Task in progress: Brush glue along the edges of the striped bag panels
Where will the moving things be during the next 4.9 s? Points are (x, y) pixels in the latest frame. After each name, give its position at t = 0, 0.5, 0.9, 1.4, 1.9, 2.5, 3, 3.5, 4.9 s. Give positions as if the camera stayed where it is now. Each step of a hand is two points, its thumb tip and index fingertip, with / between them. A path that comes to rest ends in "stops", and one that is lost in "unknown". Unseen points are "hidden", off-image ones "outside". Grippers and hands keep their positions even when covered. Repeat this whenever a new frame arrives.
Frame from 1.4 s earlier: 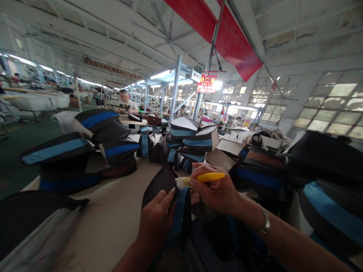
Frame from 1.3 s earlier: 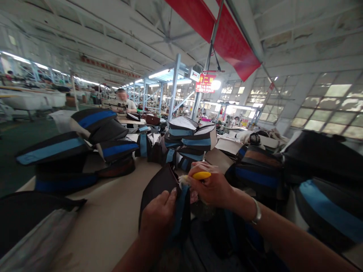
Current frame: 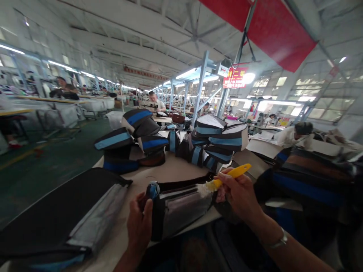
yellow-handled glue brush: (226, 177) (207, 171) (194, 170) (235, 159) (227, 179) (196, 180) (204, 176) (206, 182) (187, 182)
black bag panel with light blue stripe: (180, 208) (185, 206) (183, 206) (171, 190) (167, 188) (165, 194) (164, 194) (157, 202) (163, 197)
left hand: (151, 199)/(146, 193) (171, 191)/(171, 187) (172, 193)/(170, 188) (153, 165)/(151, 161) (197, 206)/(187, 196) (176, 202)/(177, 206) (169, 202)/(170, 207) (164, 229)/(152, 221) (179, 215)/(181, 215)
right hand: (220, 173)/(221, 175) (197, 170)/(198, 175) (187, 165)/(187, 170) (231, 155)/(230, 159) (225, 173)/(226, 177) (190, 181)/(190, 184) (193, 178)/(193, 181) (198, 179)/(199, 181) (180, 189)/(185, 191)

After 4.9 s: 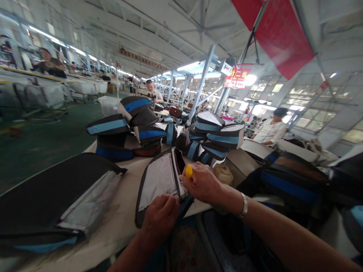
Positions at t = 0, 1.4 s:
yellow-handled glue brush: (188, 173) (183, 167)
black bag panel with light blue stripe: (162, 185) (166, 195)
left hand: (177, 203)/(179, 203) (160, 188)/(162, 190)
right hand: (181, 178)/(185, 181) (178, 159)/(178, 165)

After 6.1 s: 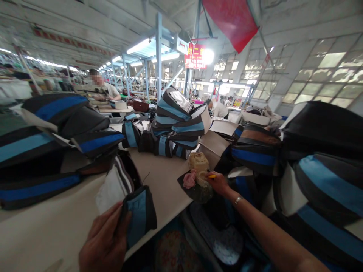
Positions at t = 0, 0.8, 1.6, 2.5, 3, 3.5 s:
yellow-handled glue brush: (210, 177) (180, 180) (182, 180) (157, 193) (171, 186) (165, 186)
black bag panel with light blue and brown stripe: (126, 200) (138, 203) (129, 211) (130, 213) (116, 215) (102, 225)
left hand: (129, 218)/(128, 206) (149, 206)/(155, 202) (136, 215)/(141, 205) (144, 227)/(152, 213) (76, 251)/(65, 251) (94, 231)/(98, 217)
right hand: (207, 176)/(206, 176) (167, 185)/(167, 184) (170, 186)/(171, 187) (153, 192)/(162, 195) (167, 181)/(172, 182) (154, 186)/(158, 186)

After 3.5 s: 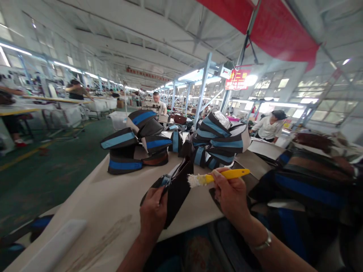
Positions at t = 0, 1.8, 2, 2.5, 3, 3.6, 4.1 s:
yellow-handled glue brush: (220, 176) (248, 190) (230, 195) (198, 189) (206, 181) (214, 175) (196, 189)
black bag panel with light blue and brown stripe: (170, 193) hidden (162, 202) (160, 204) (162, 202) (161, 199) (164, 199)
right hand: (214, 173)/(213, 176) (242, 184)/(242, 185) (225, 191)/(225, 193) (193, 185)/(193, 190) (197, 176)/(196, 182) (204, 173)/(203, 175) (191, 191)/(197, 194)

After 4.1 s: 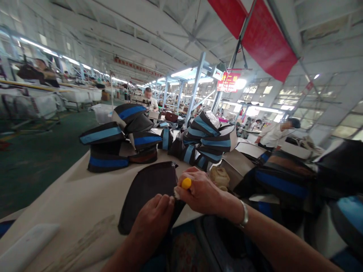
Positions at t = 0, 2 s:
left hand: (170, 207)/(174, 203) (136, 208)/(138, 195)

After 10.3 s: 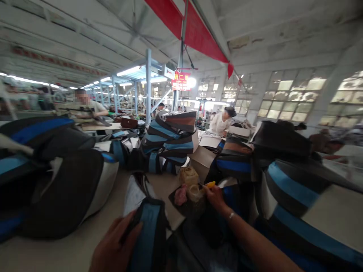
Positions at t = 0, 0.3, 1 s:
yellow-handled glue brush: (209, 186) (202, 169) (171, 191)
black bag panel with light blue stripe: (145, 223) (151, 225) (153, 222)
left hand: (138, 224)/(138, 213) (149, 219)/(151, 207) (157, 219)/(160, 208)
right hand: (203, 184)/(203, 188) (196, 171)/(194, 172) (165, 196)/(167, 196)

